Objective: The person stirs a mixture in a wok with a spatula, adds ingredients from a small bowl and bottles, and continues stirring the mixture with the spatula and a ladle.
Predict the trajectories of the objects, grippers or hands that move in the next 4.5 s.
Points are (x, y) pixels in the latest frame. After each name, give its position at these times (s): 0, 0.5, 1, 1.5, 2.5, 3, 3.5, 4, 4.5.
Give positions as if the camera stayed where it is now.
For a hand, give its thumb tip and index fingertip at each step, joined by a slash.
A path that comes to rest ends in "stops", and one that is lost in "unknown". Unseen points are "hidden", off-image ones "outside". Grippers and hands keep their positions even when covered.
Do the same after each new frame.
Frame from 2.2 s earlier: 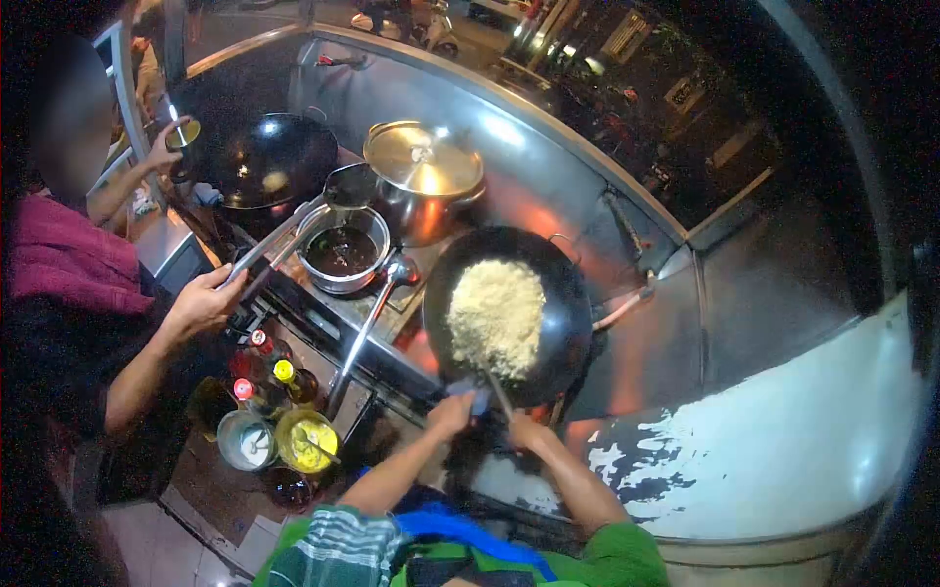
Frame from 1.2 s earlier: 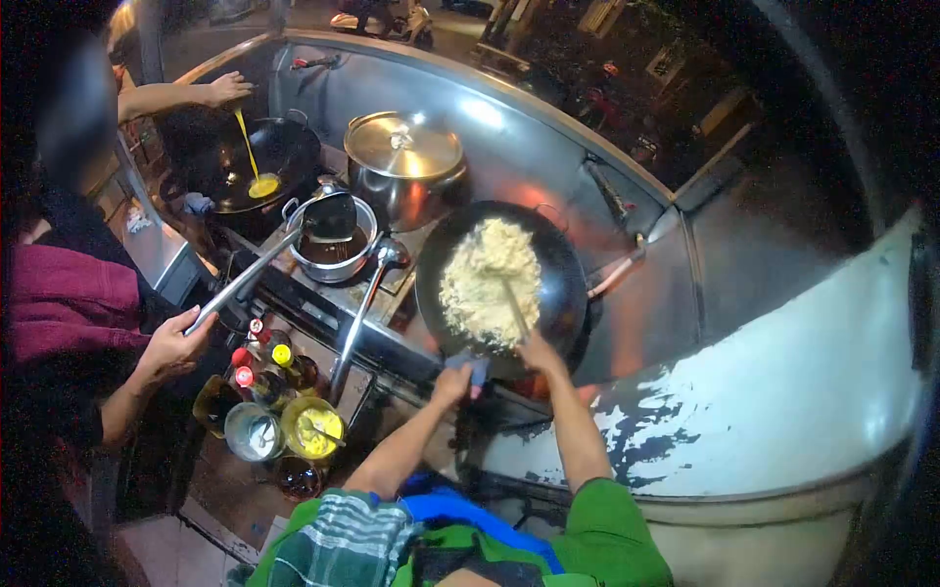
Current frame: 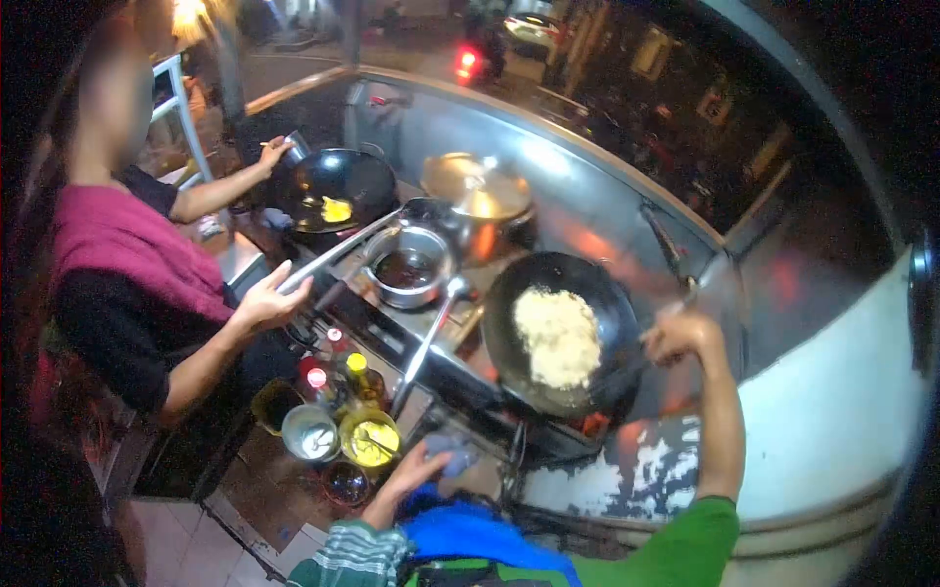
large black wok with rice: (560, 333) (560, 333) (560, 333) (560, 333) (561, 326) (563, 328) (547, 361) (549, 359) (548, 346)
long metal spatula: (624, 357) (607, 366) (615, 338) (585, 360) (578, 376) (587, 345) (583, 396) (564, 393) (592, 378)
small blue-grey cloth: (449, 451) (457, 449) (465, 446) (494, 436) (523, 396) (523, 397) (519, 428) (515, 429) (515, 418)
left hand: (450, 456)/(449, 444) (456, 452)/(457, 442) (463, 446)/(464, 435) (487, 433)/(489, 431) (525, 386)/(525, 413) (526, 391)/(519, 404) (520, 417)/(529, 426) (519, 418)/(523, 431) (521, 410)/(520, 413)
right hand: (656, 360)/(649, 352) (634, 357)/(635, 360) (648, 351)/(642, 349) (601, 381)/(602, 375) (593, 403)/(599, 402) (600, 376)/(599, 382) (626, 411)/(621, 395) (607, 410)/(602, 396) (602, 449)/(596, 443)

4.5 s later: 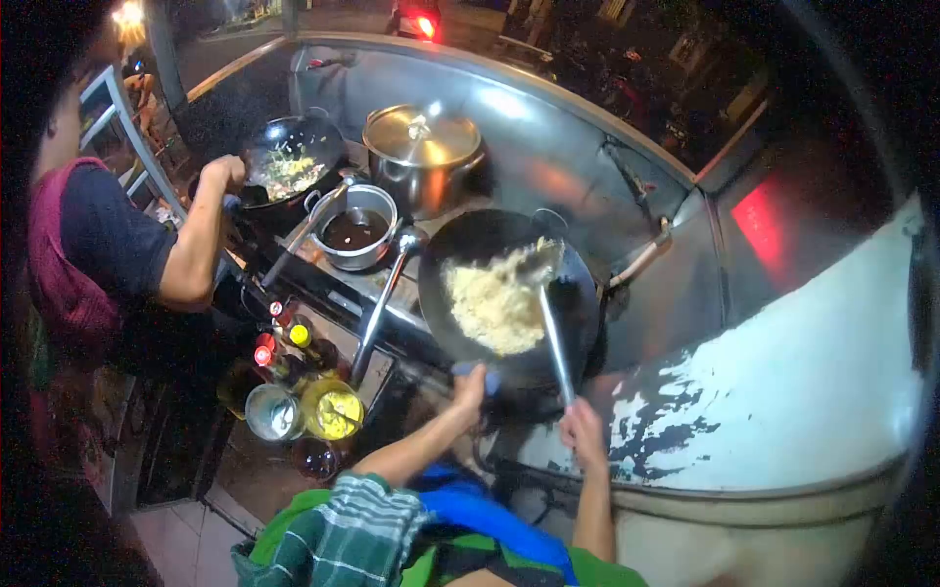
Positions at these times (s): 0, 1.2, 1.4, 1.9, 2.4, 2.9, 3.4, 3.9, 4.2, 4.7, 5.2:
large black wok with rice: (508, 296) (515, 278) stops
long metal spatula: (552, 330) (566, 382) (551, 381) (516, 350) (312, 457) (215, 545) (233, 539) (224, 522) (224, 504) (220, 493) (224, 510)
left hand: (481, 368)/(482, 371) (477, 429)/(474, 426) (477, 444)/(475, 443) (510, 421)/(519, 421) (310, 542)/(310, 519) outside outside/(262, 585) (246, 565)/(251, 560) (240, 546)/(246, 545) (237, 534)/(245, 539) (242, 551)/(244, 547)
right hand: (568, 408)/(562, 402) (579, 438)/(567, 434) (565, 438)/(553, 430) (510, 436)/(516, 422) (430, 472)/(427, 456) (234, 422)/(238, 417) (255, 380)/(257, 374) (262, 361)/(265, 357) (236, 370)/(234, 362) (236, 419)/(225, 414) (258, 363)/(264, 359)

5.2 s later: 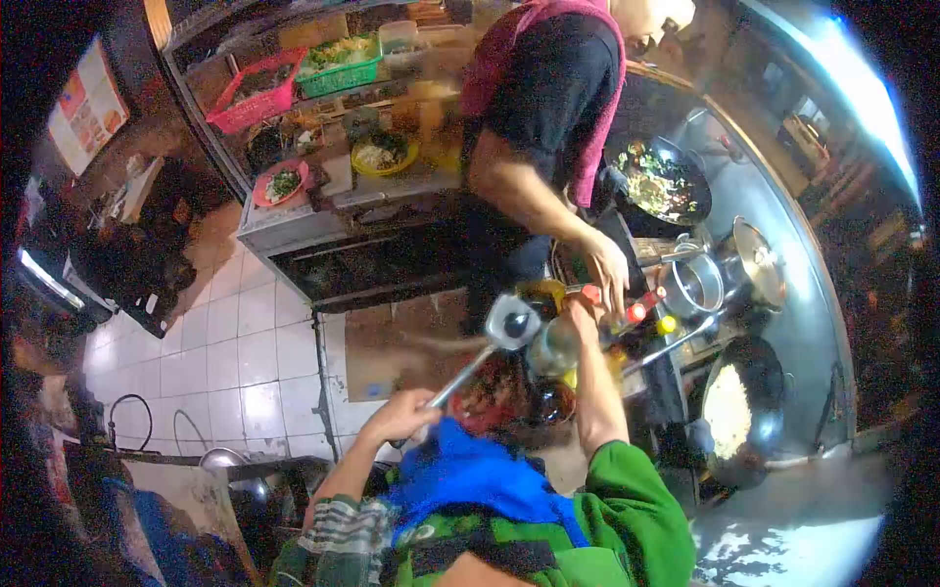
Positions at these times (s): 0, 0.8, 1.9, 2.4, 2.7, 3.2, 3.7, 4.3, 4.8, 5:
long metal spatula: (466, 373) (469, 364) (470, 361) (472, 358) (465, 364) (430, 386) (601, 406) (765, 417) (772, 448) (781, 455)
clear bottle with red and white cap: (587, 310) (571, 320) (588, 303) (585, 309) (576, 310) (592, 316) (608, 323) stops
left hand: (440, 416)/(436, 412) (445, 399)/(445, 399) (443, 400)/(440, 402) (444, 397)/(444, 398) (440, 403)/(441, 402) (390, 429)/(393, 415) (549, 436)/(535, 418) (740, 441)/(744, 420) (742, 478)/(743, 464) (751, 489)/(750, 476)
right hand: (567, 300)/(569, 301) (565, 322)/(564, 305) (566, 296)/(571, 290) (569, 323)/(570, 302) (568, 309)/(573, 302) (575, 348)/(577, 337) (694, 431)/(695, 422) (736, 506)/(738, 497) (719, 494)/(736, 482) (740, 500)/(754, 490)

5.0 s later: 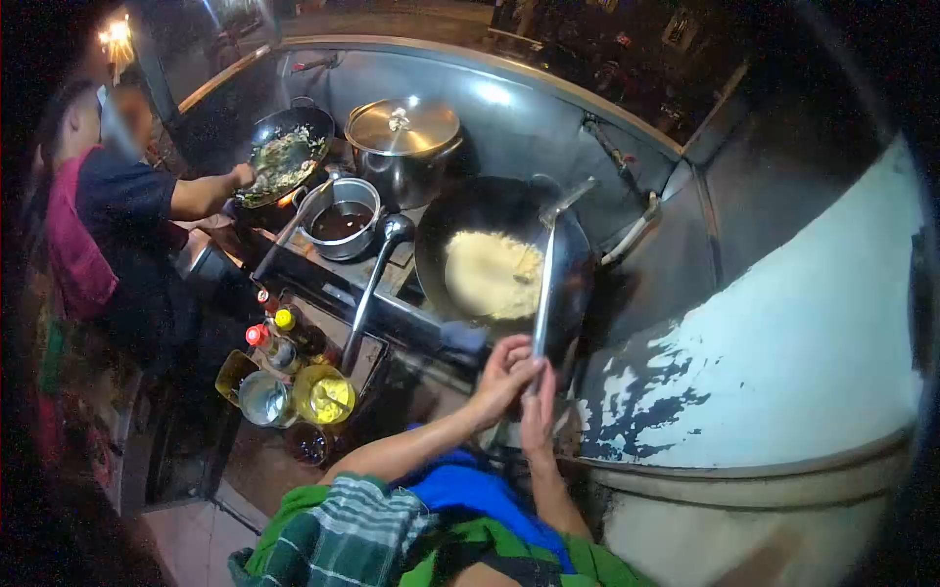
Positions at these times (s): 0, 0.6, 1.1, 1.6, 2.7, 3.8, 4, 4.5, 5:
large black wok with rice: (504, 260) (504, 260) (504, 260) (504, 260) (485, 299) (488, 290) (461, 328) (465, 323) (491, 270)
long metal spatula: (545, 291) (529, 303) (496, 317) (518, 279) (506, 305) (502, 321) (548, 337) (525, 318) (508, 336)
small blue-grey cloth: (463, 338) (463, 338) (463, 338) (463, 338) (459, 383) (464, 376) (435, 437) (450, 415) (471, 342)
left hand: (537, 362)/(530, 343) (464, 409)/(461, 412) (472, 409)/(463, 414) (469, 407)/(456, 415) (460, 377)/(468, 380) (467, 374)/(476, 377) (446, 419)/(456, 421) (455, 405)/(459, 406) (468, 328)/(469, 336)
right hand: (529, 388)/(545, 358) (579, 311)/(576, 295) (503, 345)/(507, 329) (530, 322)/(532, 306) (562, 330)/(548, 312) (554, 341)/(542, 321) (596, 365)/(588, 346) (564, 377)/(569, 357) (531, 395)/(529, 396)

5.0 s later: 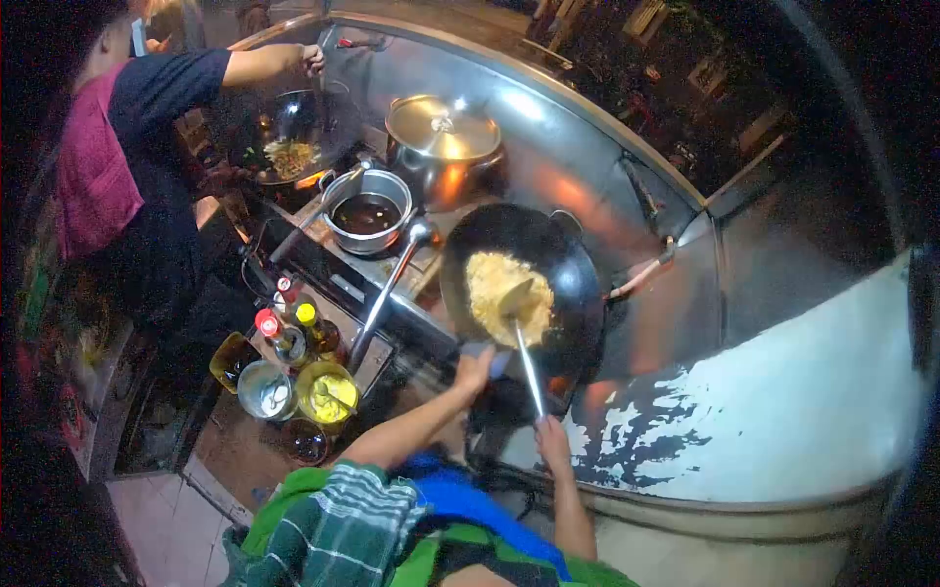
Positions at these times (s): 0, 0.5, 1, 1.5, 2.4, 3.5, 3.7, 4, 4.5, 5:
large black wok with rice: (521, 293) (528, 286) (525, 281) (520, 275) (522, 264) (525, 282) stops
long metal spatula: (526, 360) (543, 305) (575, 301) (551, 320) (532, 332) (527, 339) (540, 316) (538, 319) (555, 305) (589, 336)
small blue-grey cloth: (486, 360) (463, 393) (487, 354) (486, 352) (481, 347) (439, 393) (432, 386) (436, 401) (435, 405) (429, 406)
left hand: (488, 346)/(485, 353) (464, 394)/(462, 392) (488, 340)/(486, 370) (494, 348)/(493, 379) (490, 341)/(482, 371) (440, 401)/(442, 398) (434, 396)/(427, 377) (438, 412)/(429, 388) (441, 413)/(438, 392) (435, 407)/(434, 396)
right hand: (542, 419)/(538, 419) (585, 325)/(582, 309) (613, 322)/(602, 320) (559, 353)/(570, 346) (548, 368)/(554, 366) (533, 393)/(538, 397) (572, 352)/(574, 337) (585, 322)/(582, 319) (599, 310)/(601, 303) (620, 314)/(617, 310)

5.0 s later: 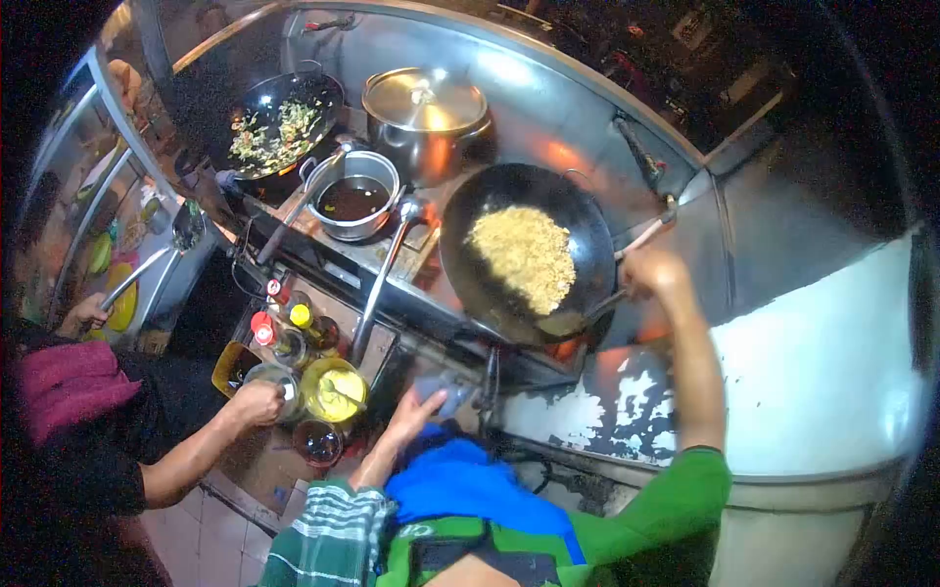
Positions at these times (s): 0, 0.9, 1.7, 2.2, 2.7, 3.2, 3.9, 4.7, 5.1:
large black wok with rice: (529, 254) (530, 251) (525, 243) (525, 240) (528, 244) (522, 276) (519, 307) (510, 321) (515, 316)
long metal spatula: (599, 308) (548, 307) (526, 307) (545, 262) (557, 309) (540, 296) (572, 358) (574, 364) (570, 326)
small blue-grey cloth: (439, 393) (496, 331) (490, 328) (490, 326) (488, 323) (487, 355) (489, 387) (483, 409) (480, 408)
left hand: (446, 395)/(443, 383) (507, 331)/(496, 351) (491, 318)/(489, 348) (491, 318)/(492, 351) (490, 305)/(494, 319) (490, 347)/(500, 357) (493, 375)/(500, 379) (487, 394)/(497, 398) (491, 395)/(498, 394)
right hand: (630, 283)/(626, 280) (580, 327)/(578, 326) (547, 300)/(551, 297) (561, 286)/(565, 289) (562, 337)/(564, 338) (584, 322)/(576, 301) (617, 374)/(610, 356) (626, 377)/(621, 364) (592, 375)/(601, 352)

